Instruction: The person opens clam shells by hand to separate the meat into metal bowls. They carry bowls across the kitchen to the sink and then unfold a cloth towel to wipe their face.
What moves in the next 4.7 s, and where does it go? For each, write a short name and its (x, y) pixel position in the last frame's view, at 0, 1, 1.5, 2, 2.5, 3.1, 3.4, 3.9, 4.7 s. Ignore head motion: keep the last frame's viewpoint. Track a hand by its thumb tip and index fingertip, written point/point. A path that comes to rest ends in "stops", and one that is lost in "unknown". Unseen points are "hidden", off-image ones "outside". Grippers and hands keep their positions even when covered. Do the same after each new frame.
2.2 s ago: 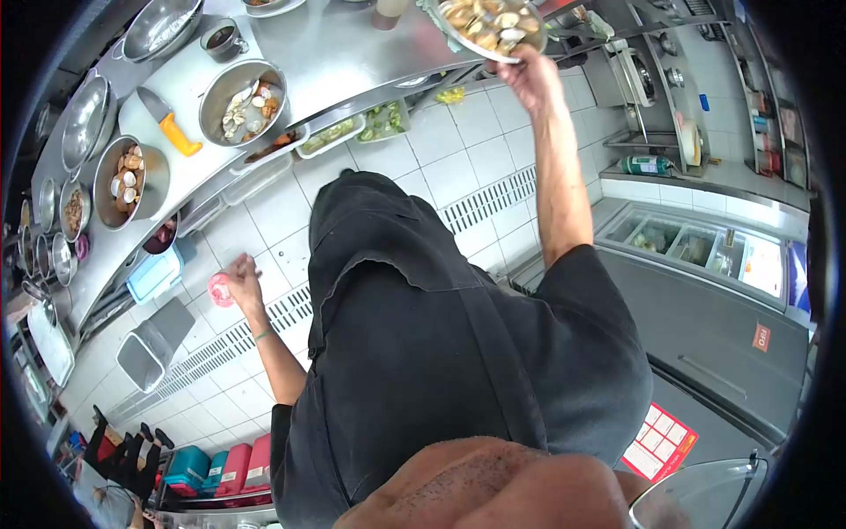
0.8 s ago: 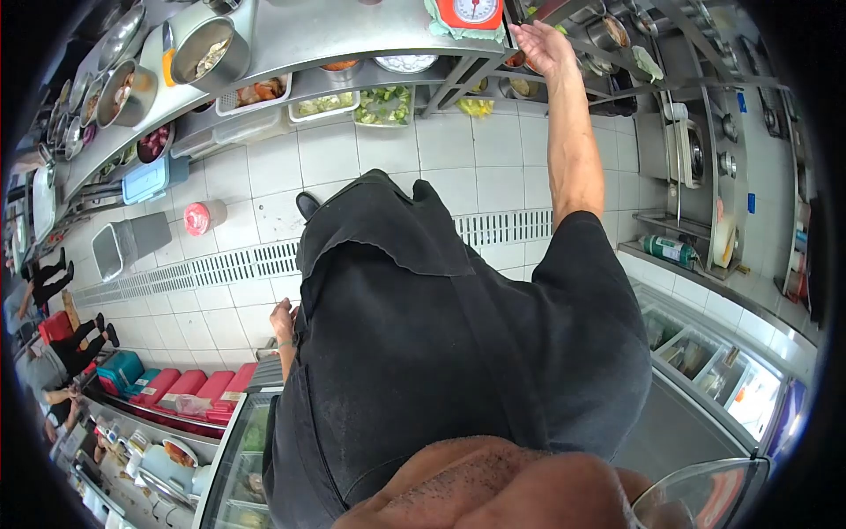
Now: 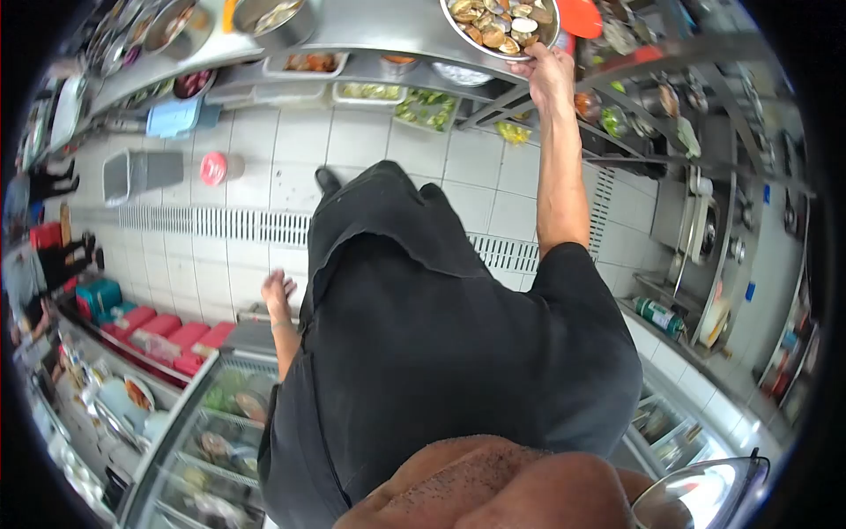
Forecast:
shallow steel bowl of opened clams: (500, 19) outside stops
steel pot with clams in water: (275, 19) (275, 19) (275, 19) (275, 19) (275, 19) (275, 19) (275, 19) (270, 6) (209, 43)
small white clam: hidden hidden hidden outside (420, 28) (402, 19) (397, 17) outside hidden
left hand: (279, 270)/(277, 269) (290, 4)/(285, 5) outside outside outside (263, 0)/outside outside outside (167, 62)/(172, 58)
right hand: (529, 46)/(524, 41) (436, 83)/(436, 88) outside outside (426, 24)/(420, 19) (410, 18)/(399, 13) (403, 6)/(393, 8) outside (193, 55)/(196, 52)

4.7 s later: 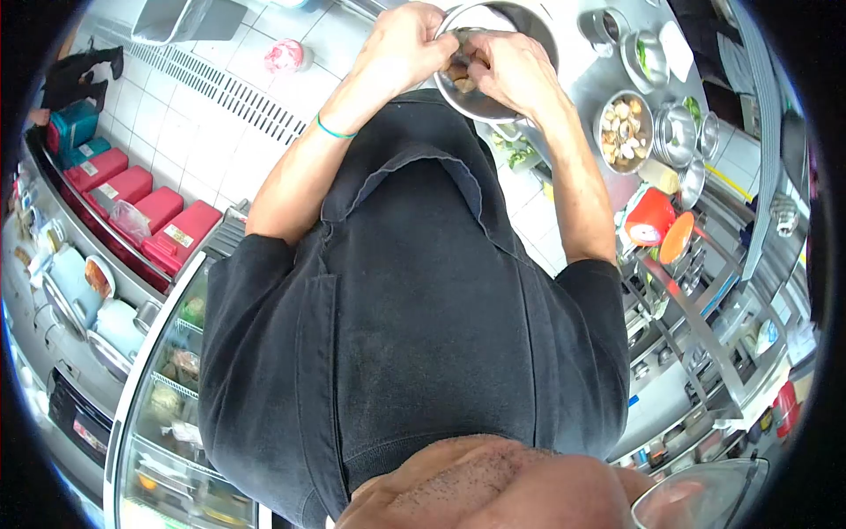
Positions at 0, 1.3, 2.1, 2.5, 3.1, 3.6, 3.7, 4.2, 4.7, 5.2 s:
steel pot with clams in water: (496, 60) (362, 23) (364, 15) (362, 13) (359, 19) (354, 18) (352, 19) (360, 11) (367, 14) (356, 10)
left hand: (449, 42)/(444, 24) (307, 32)/(308, 38) (305, 26)/(307, 36) (303, 18)/(304, 31) (303, 37)/(307, 42) (296, 34)/(302, 33) (293, 37)/(300, 34) (299, 26)/(303, 33) stops
right hand: (477, 62)/(474, 52) (355, 35)/(358, 23) outside (364, 12)/(365, 4) (314, 44)/(311, 34) (319, 15)/(307, 6) (320, 4)/outside outside (342, 23)/(343, 15) (343, 30)/(332, 18)

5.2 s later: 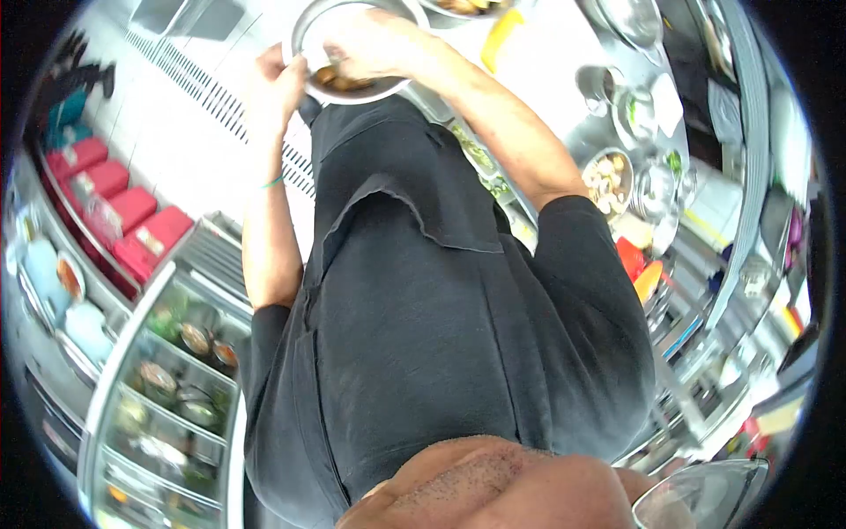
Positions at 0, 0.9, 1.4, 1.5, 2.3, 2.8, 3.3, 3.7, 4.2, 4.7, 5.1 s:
steel pot with clams in water: (357, 45) (368, 84) (360, 99) (357, 99) (346, 68) (308, 65) (251, 100) (244, 119) (324, 165) (435, 282) (491, 313)
steel pot of brown clams: (465, 5) (465, 5) (465, 5) (465, 5) (465, 5) (465, 5) (416, 11) (381, 121) (447, 282) (462, 351) (469, 372)
left hand: (300, 61)/(303, 62) (311, 79)/(309, 85) (298, 98)/(284, 118) (291, 102)/(284, 107) (290, 81)/(282, 99) (261, 89)/(264, 94) (215, 120)/(213, 133) (209, 131)/(212, 135) (288, 157)/(291, 159) (419, 274)/(416, 273) (491, 304)/(488, 304)
right hand: (341, 67)/(332, 52) (586, 169)/(597, 161) (330, 111)/(344, 101) (312, 109)/(320, 104) (321, 94)/(323, 90) outside (417, 36)/(415, 23) (388, 159)/(400, 133) (425, 293)/(434, 278) (444, 356)/(449, 346) (452, 374)/(456, 369)

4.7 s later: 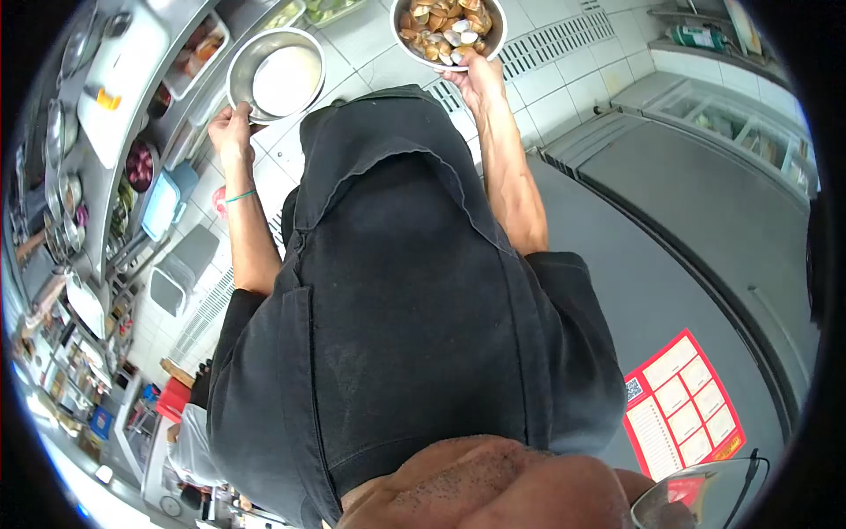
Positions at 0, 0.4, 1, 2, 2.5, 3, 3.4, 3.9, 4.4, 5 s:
steel pot with clams in water: (276, 77) outside outside (779, 205) (784, 176) (786, 146) (710, 9) outside (700, 2) hidden
steel pot of brown clams: (448, 26) (546, 29) (616, 63) (490, 94) (430, 58) (373, 32) (474, 90) (632, 149) (653, 191) hidden
grey refrigerator door: (707, 225) (707, 225) (707, 225) (707, 225) (714, 182) (716, 130) (758, 90) hidden hidden (756, 159)
left hand: (247, 103)/(252, 105) outside outside (784, 252)/(783, 258) unknown
right hand: (462, 56)/(457, 47) (542, 57)/(542, 50) (601, 79)/(599, 80) (477, 78)/(478, 80) unknown

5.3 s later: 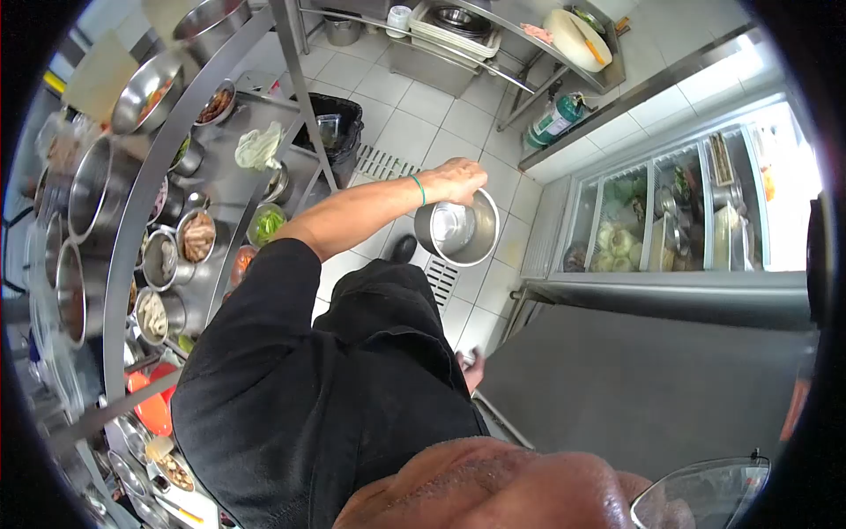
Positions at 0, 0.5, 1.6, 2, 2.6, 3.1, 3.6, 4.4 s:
steel pot with clams in water: (457, 226) (462, 83) outside outside outside stops
left hand: (468, 195)/(476, 188) (460, 58)/(459, 55) outside outside (377, 31)/(373, 39) (381, 37)/(378, 45) (374, 24)/(373, 34) (397, 21)/(396, 31)
right hand: (454, 354)/(474, 346) (470, 103)/(475, 101) outside outside outside outside outside outside

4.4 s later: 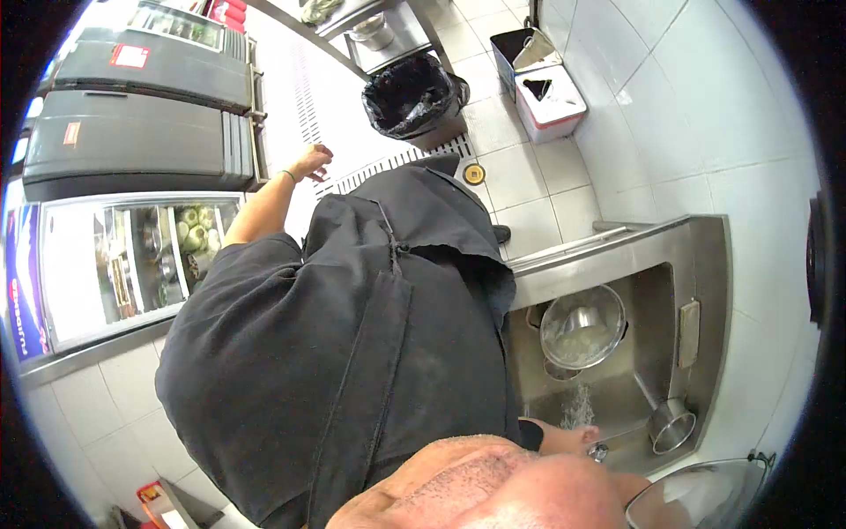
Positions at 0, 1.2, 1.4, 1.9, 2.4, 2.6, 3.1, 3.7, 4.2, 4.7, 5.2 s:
white cloth towel: hidden hidden hidden hidden hidden hidden hidden (228, 21) outside outside outside
left hand: (331, 161)/(332, 157) (324, 143)/(322, 145) (381, 93)/(384, 88) (312, 179)/(317, 182) (279, 215)/(292, 221) (264, 191)/(276, 196) (240, 135)/(248, 136) (206, 32)/(212, 29) (204, 4)/(205, 1) outside outside
right hand: (598, 429)/(596, 436) (619, 390)/(622, 399) (629, 381)/(633, 392) (462, 198)/(484, 187) (357, 197)/(370, 197) (345, 167)/(357, 169) (293, 89)/(301, 92) (225, 21)/(232, 20) outside outside outside

